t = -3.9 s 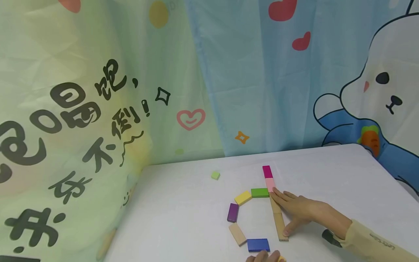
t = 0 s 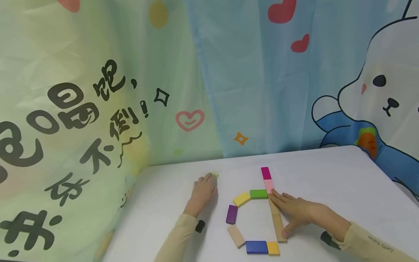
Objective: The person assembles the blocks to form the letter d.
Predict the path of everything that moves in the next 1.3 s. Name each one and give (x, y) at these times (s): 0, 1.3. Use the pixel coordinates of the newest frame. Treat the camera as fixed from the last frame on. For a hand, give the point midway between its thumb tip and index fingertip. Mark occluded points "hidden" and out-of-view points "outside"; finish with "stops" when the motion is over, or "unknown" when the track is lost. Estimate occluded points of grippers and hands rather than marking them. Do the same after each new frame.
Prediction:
small light green square block: (215, 175) (296, 258)
left hand: (220, 180) outside

